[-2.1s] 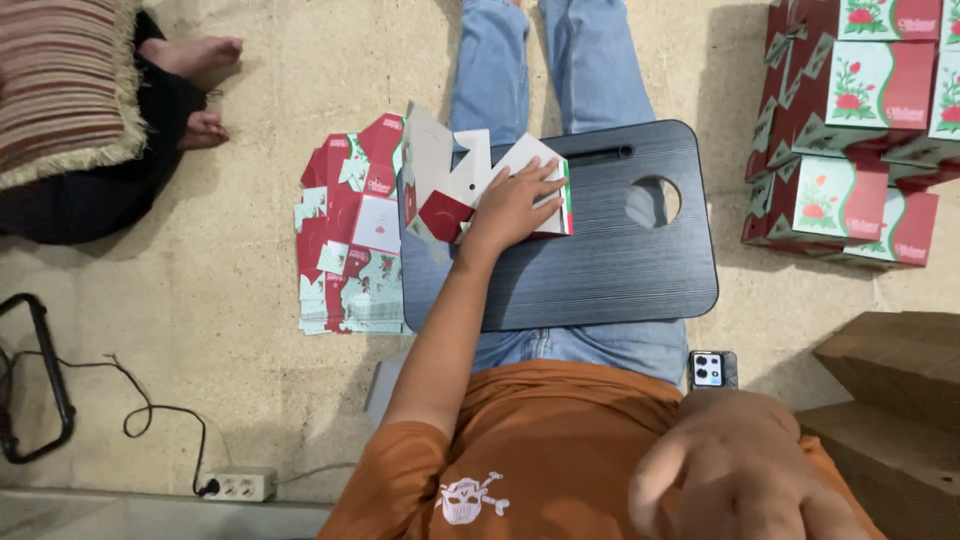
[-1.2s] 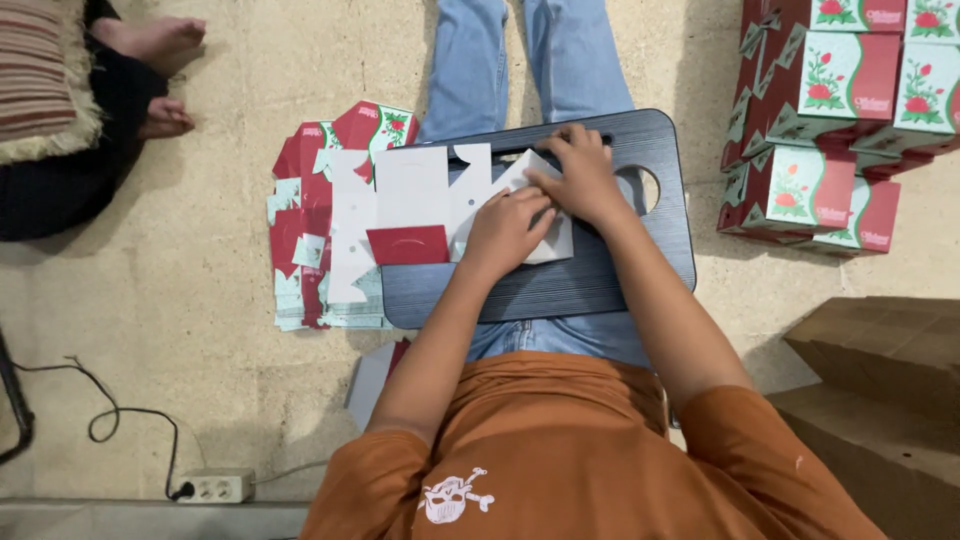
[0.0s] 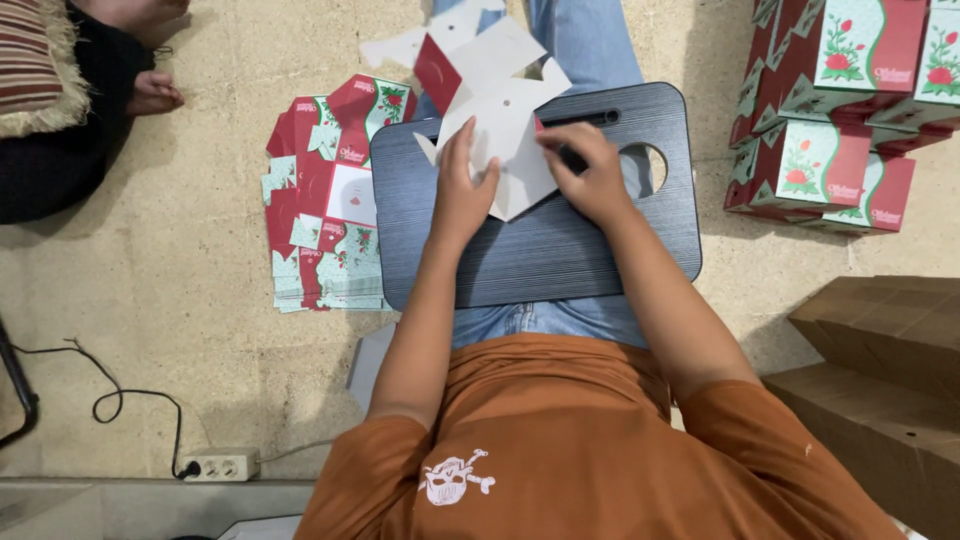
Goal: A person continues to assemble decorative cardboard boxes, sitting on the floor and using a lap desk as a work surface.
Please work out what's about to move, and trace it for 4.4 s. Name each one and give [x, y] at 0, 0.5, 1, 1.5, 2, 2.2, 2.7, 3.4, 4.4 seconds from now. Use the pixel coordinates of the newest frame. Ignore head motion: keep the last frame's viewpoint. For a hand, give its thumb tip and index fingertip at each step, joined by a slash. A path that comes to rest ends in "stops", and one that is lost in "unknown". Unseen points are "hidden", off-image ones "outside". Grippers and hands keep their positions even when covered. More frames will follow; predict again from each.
red and white floral cardboard box blank: [492, 99] [498, 95] [502, 96] [504, 94] [503, 95] [502, 95] [502, 99] [503, 97] [511, 98]
left hand: [492, 160]/[469, 115] [489, 172]/[510, 145] [519, 166]/[514, 144] [517, 165]/[518, 141] [521, 164]/[517, 146] [520, 166]/[517, 146] [520, 172]/[517, 152] [522, 171]/[517, 150] [529, 179]/[524, 159]
right hand: [545, 151]/[536, 134] [536, 174]/[509, 163] [534, 151]/[538, 146] [540, 128]/[549, 134] [543, 153]/[544, 151] [542, 134]/[545, 135] [540, 144]/[545, 144] [542, 134]/[548, 135] [587, 127]/[607, 92]

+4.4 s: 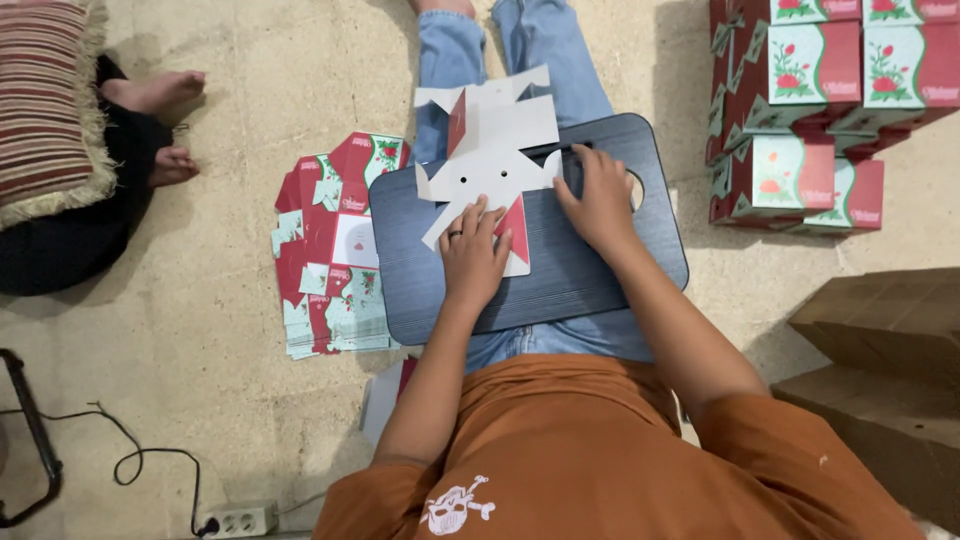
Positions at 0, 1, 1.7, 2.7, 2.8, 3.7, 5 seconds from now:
red and white floral cardboard box blank: [486, 160] [488, 180] [487, 179] [486, 180] [487, 179] [485, 179] [468, 218]
left hand: [510, 232]/[504, 213] [505, 208]/[497, 185] [506, 212]/[514, 189] [504, 211]/[513, 187] [504, 210]/[513, 186] [502, 211]/[512, 187] [501, 277]/[494, 231]
right hand: [559, 180]/[573, 147] [528, 174]/[521, 172] [526, 169]/[527, 173] [527, 173]/[529, 172] [524, 186]/[526, 186] [529, 208]/[529, 204] [581, 164]/[588, 144]

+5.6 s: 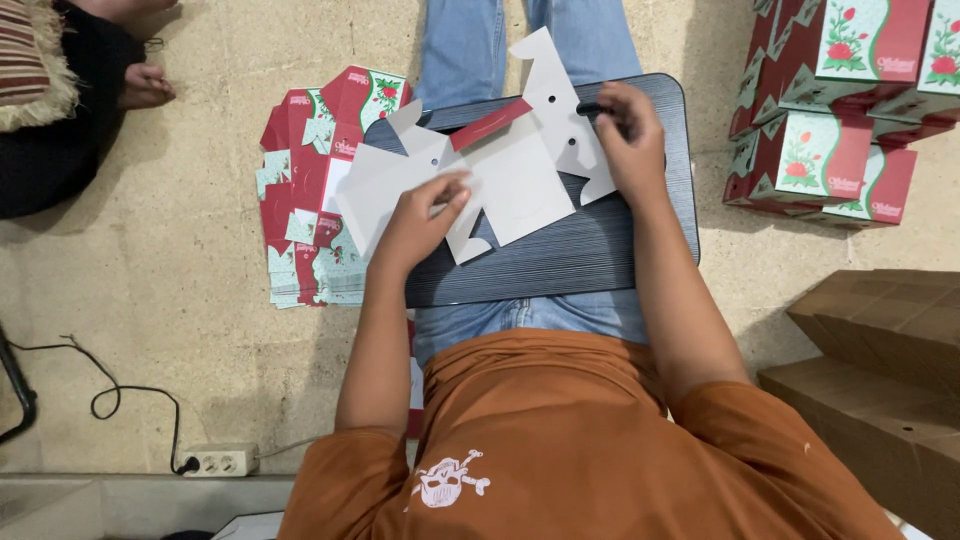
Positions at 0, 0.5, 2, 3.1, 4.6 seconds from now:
left hand: [466, 194]/[471, 176] [481, 148]/[458, 117] [547, 184]/[533, 154] [539, 165]/[538, 138] [533, 161]/[538, 141]
right hand: [603, 116]/[605, 88] [574, 146]/[563, 106] [567, 111]/[557, 110] [554, 154]/[556, 152] [558, 179]/[564, 182]

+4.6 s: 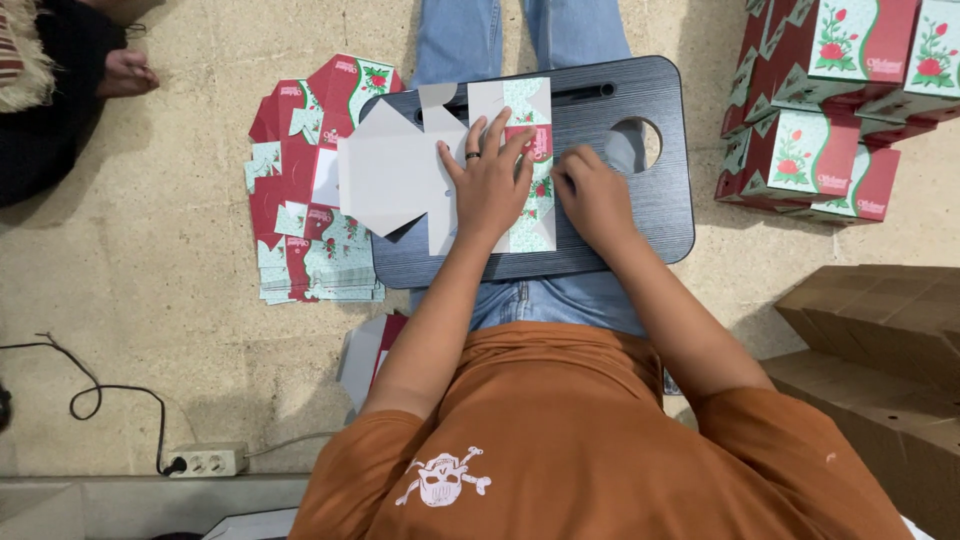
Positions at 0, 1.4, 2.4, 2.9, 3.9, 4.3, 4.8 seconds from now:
left hand: [529, 155]/[534, 135] [520, 158]/[534, 135] [521, 159]/[535, 135] [522, 158]/[536, 134] [522, 160]/[535, 138] [523, 158]/[535, 136] [506, 151]/[508, 120]
right hand: [553, 174]/[559, 178] [552, 127]/[554, 126] [556, 123]/[556, 124] [558, 181]/[556, 178] [552, 164]/[554, 162] [551, 139]/[556, 138] [523, 216]/[545, 159]

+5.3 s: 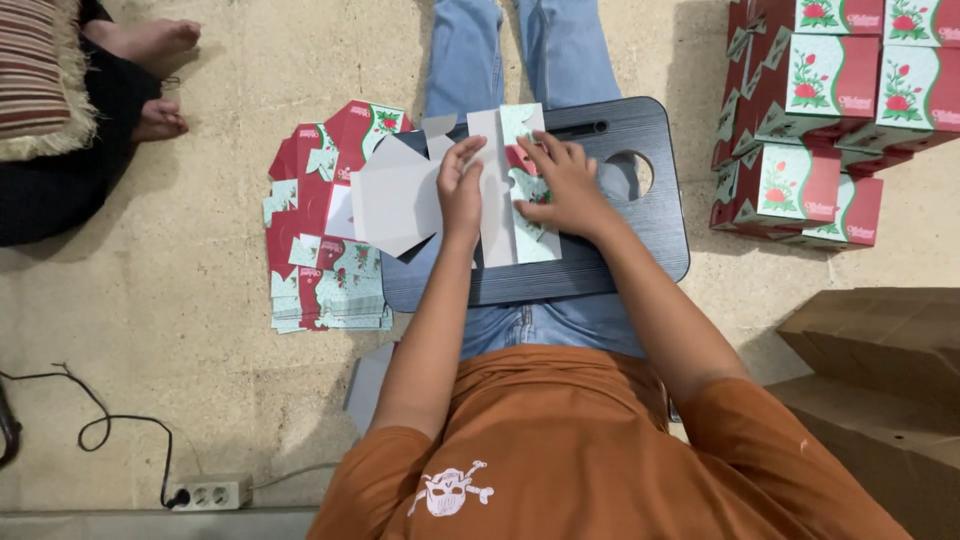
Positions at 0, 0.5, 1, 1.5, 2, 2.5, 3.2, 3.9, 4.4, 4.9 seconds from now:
red and white floral cardboard box blank: [462, 192] [470, 190] [478, 193] [479, 188] [473, 183] [474, 173] [470, 172] [466, 169] [473, 173] [478, 174]
left hand: [478, 164]/[479, 137] [456, 166]/[458, 150] [544, 272]/[523, 179] [540, 268]/[534, 190] [507, 191]/[511, 181] [504, 171]/[510, 157] [501, 165]/[502, 150] [505, 174]/[509, 150] [526, 184]/[530, 173] [510, 174]/[524, 173]
right hand: [515, 208]/[517, 139] [563, 181]/[556, 108] [583, 158]/[573, 139] [582, 170]/[569, 171] [587, 164]/[573, 163] [554, 173]/[549, 171] [523, 199]/[524, 197] [514, 199]/[514, 201] [615, 148]/[632, 124] [640, 160]/[658, 126]

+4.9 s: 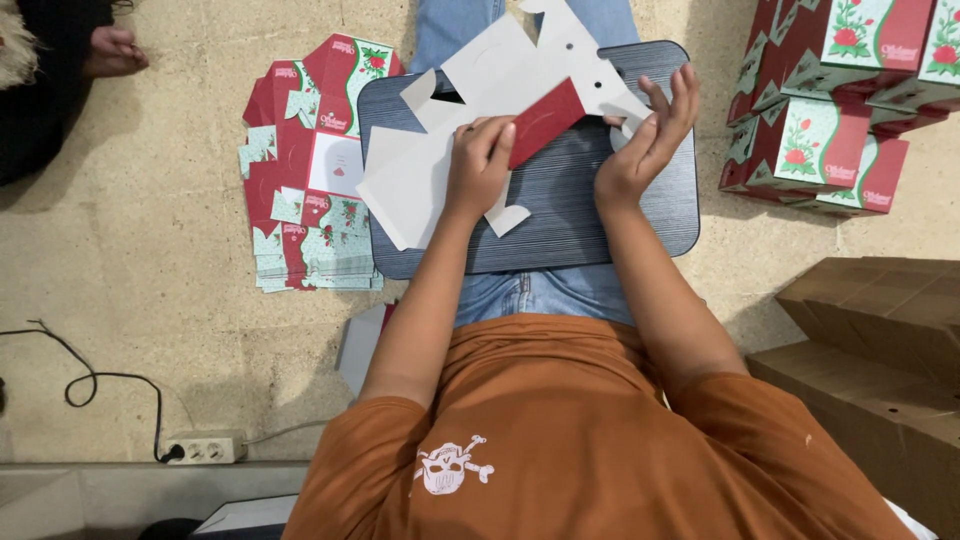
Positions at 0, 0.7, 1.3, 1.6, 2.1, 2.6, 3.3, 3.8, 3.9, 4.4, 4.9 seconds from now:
red and white floral cardboard box blank: [474, 127] [464, 137] [431, 115] [434, 116] [440, 116] [434, 119] [437, 119] [439, 119] [439, 120] [435, 126] [440, 109]
left hand: [510, 128]/[525, 127] [526, 146]/[534, 143] [496, 128]/[502, 117] [498, 123]/[503, 127] [501, 126]/[508, 130] [480, 117]/[501, 116] [483, 130]/[501, 113] [492, 129]/[487, 97] [496, 149]/[473, 99] [479, 221]/[471, 172] [453, 158]/[454, 154]
right hand: [656, 117]/[681, 77] [617, 115]/[584, 98] [578, 119]/[563, 84] [561, 122]/[582, 71] [537, 105]/[552, 72] [523, 111]/[515, 89] [523, 129]/[501, 100] [524, 123]/[502, 97] [524, 125]/[503, 101] [532, 120]/[513, 102] [531, 116]/[515, 115]

